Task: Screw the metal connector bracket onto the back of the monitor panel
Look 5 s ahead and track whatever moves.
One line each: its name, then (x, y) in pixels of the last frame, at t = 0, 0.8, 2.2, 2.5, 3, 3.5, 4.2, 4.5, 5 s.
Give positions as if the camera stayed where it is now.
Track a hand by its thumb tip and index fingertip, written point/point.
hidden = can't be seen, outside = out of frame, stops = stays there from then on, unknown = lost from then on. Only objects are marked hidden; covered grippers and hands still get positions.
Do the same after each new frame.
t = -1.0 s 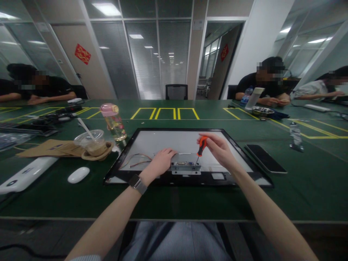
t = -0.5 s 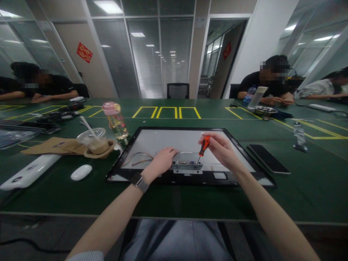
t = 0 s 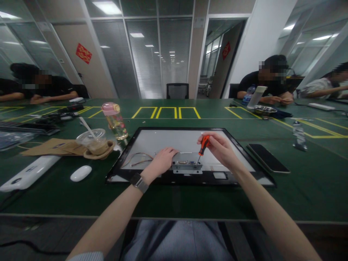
right hand: (210, 138)/(203, 137) (206, 140)/(201, 135) (209, 138)/(201, 133) (204, 142)/(202, 139) (204, 142)/(201, 137) (205, 141)/(199, 133) (202, 142)/(200, 136) (207, 138)/(201, 135) (208, 137)/(202, 135)

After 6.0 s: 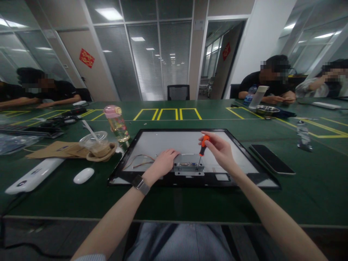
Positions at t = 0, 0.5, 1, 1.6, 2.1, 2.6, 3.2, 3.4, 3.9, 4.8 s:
orange and black screwdriver: (203, 150) (203, 151) (204, 150) (202, 150) (203, 148) (196, 151) (190, 152) stops
right hand: (205, 142)/(201, 134) (209, 139)/(203, 137) (208, 140)/(203, 135) (209, 139)/(202, 135) (208, 141)/(205, 131) (199, 145)/(201, 138) (194, 148)/(191, 141) (191, 150)/(184, 143) (189, 149)/(186, 142) (189, 151)/(186, 143)

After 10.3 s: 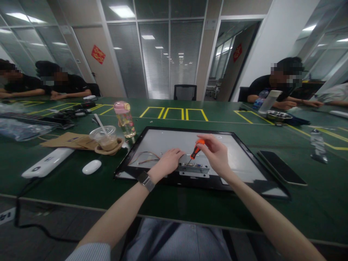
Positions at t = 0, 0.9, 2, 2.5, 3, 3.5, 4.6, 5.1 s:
right hand: (198, 144)/(196, 139) (200, 145)/(192, 143) (193, 151)/(191, 141) (195, 150)/(193, 142) (196, 150)/(191, 140) (194, 153)/(189, 142) (200, 148)/(192, 139) (201, 145)/(195, 140)

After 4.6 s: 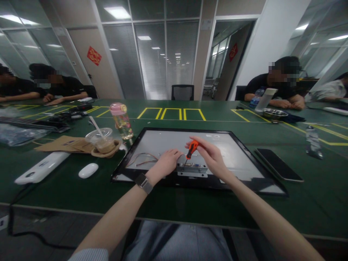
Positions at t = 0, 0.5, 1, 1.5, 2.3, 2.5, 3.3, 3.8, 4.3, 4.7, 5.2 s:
right hand: (197, 148)/(189, 139) (198, 145)/(192, 140) (196, 148)/(191, 138) (201, 147)/(191, 140) (196, 148)/(190, 137) (194, 149)/(192, 143) (199, 146)/(190, 140) (195, 149)/(192, 141) (198, 147)/(191, 140) (197, 147)/(194, 147) (198, 149)/(197, 148)

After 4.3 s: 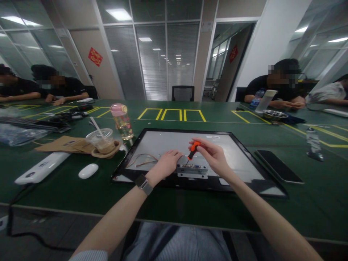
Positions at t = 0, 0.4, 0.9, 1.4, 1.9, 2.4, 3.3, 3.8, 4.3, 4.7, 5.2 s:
right hand: (198, 148)/(192, 141) (197, 148)/(194, 148) (198, 150)/(197, 149) (199, 146)/(191, 139) (198, 149)/(194, 148) (198, 149)/(195, 148) (199, 147)/(192, 145) (198, 148)/(192, 144) (198, 150)/(191, 146) (200, 149)/(195, 149) (201, 148)/(197, 146)

